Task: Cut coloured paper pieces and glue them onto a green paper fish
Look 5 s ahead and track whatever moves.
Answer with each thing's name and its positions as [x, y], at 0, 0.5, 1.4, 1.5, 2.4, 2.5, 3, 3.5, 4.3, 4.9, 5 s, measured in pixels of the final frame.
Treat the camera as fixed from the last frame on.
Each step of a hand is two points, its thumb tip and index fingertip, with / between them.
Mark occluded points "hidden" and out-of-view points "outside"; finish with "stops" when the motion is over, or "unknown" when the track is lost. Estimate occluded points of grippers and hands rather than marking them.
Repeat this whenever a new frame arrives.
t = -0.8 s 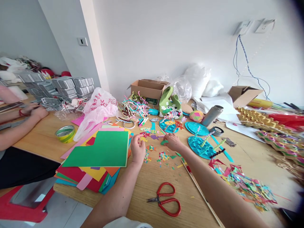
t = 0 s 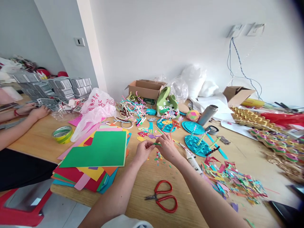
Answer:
green paper fish: [156, 144] [162, 150] [155, 182] stops
red-handled scissors: [161, 196] [161, 196] [198, 207] [200, 207] stops
purple paper strip: hidden hidden hidden hidden hidden hidden hidden [158, 134] [154, 183] stops
left hand: [156, 146]/[154, 145] [157, 149]/[155, 150] [147, 182]/[147, 186] [146, 185]/[146, 187] [154, 200]/[156, 190] [154, 200]/[156, 190] [155, 200]/[156, 190] [155, 200]/[156, 191] [150, 198]/[154, 189] [147, 200]/[154, 188] [148, 200]/[154, 189]
right hand: [156, 145]/[156, 144] [170, 148]/[169, 144] [202, 211]/[197, 208] [207, 212]/[203, 207] [173, 145]/[171, 146] [173, 146]/[171, 147] [164, 138]/[164, 139] [162, 136]/[161, 137] [153, 191]/[157, 201] [151, 193]/[156, 203] [153, 193]/[157, 204]

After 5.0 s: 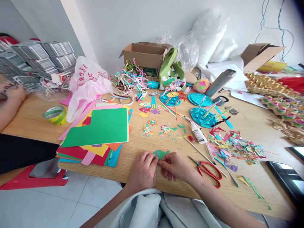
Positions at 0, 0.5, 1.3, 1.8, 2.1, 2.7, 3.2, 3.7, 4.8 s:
purple paper strip: [157, 155] [158, 162] [157, 164] stops
thin purple paper strip: hidden hidden hidden hidden hidden hidden [163, 110] [163, 110] [166, 118]
right hand: [158, 162]/[163, 171] [164, 161]/[156, 157] [163, 162]/[156, 155] [162, 162]/[155, 157] [173, 138]/[165, 133] [176, 118]/[171, 114] [171, 114]/[166, 110] [171, 114]/[163, 112] [171, 159]/[167, 157]

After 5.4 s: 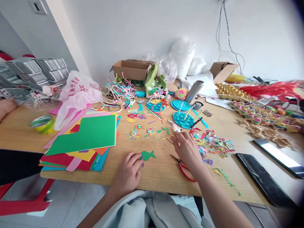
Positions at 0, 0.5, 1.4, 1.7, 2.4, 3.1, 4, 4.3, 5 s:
green paper fish: [147, 155] [147, 156] [147, 158] [147, 156] [149, 147] stops
white glue bottle: [176, 128] [176, 127] [154, 144] [158, 140] [156, 134] [155, 135] [157, 135] [156, 137] [153, 138]
left hand: [135, 168]/[144, 163] [137, 169]/[145, 163] [142, 171]/[146, 162] [150, 173]/[147, 160] [149, 159]/[148, 151] stops
right hand: [173, 139]/[171, 135] [176, 130]/[178, 125] [157, 144]/[156, 138] [161, 137]/[162, 136] [154, 130]/[156, 132] [152, 134]/[156, 135] [153, 134]/[157, 135] [150, 137]/[154, 137] [147, 139]/[154, 140]

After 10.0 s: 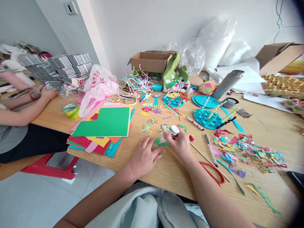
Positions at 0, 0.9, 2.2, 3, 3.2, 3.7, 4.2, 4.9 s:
white glue bottle: [171, 132] [175, 130] [173, 132] [216, 120] [208, 127] [199, 132] stops
thin wooden stick: [208, 160] [208, 160] [208, 160] [208, 160] [208, 160] [208, 160] [210, 139] [200, 124]
right hand: [165, 132]/[171, 135] [170, 128]/[174, 132] [168, 130]/[173, 135] [216, 123]/[223, 122] [204, 128]/[211, 129] [200, 133]/[203, 133] [207, 134]/[209, 133] [204, 121]/[205, 122]

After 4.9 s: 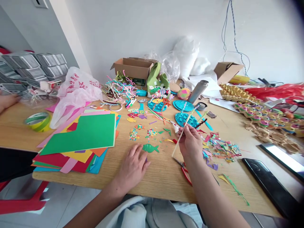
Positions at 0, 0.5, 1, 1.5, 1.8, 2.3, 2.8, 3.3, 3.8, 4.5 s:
thin wooden stick: [183, 131] [183, 132] [186, 138] [172, 128] [172, 130] [164, 131] [167, 132] [165, 139] [175, 132] [166, 133]
left hand: [149, 162]/[148, 154] [148, 162]/[148, 154] [149, 163]/[149, 154] [149, 164]/[149, 155] [149, 164]/[149, 154] [150, 164]/[149, 154] [146, 159]/[148, 152] [141, 153]/[144, 153] [101, 181]/[115, 167] [152, 166]/[152, 153]
right hand: [184, 125]/[185, 125] [183, 129]/[183, 128] [176, 126]/[179, 121] [159, 139]/[160, 146] [158, 139]/[158, 146] [152, 139]/[152, 144] [161, 135]/[157, 140] [157, 140]/[152, 146] [157, 137]/[154, 142] [153, 138]/[151, 142]

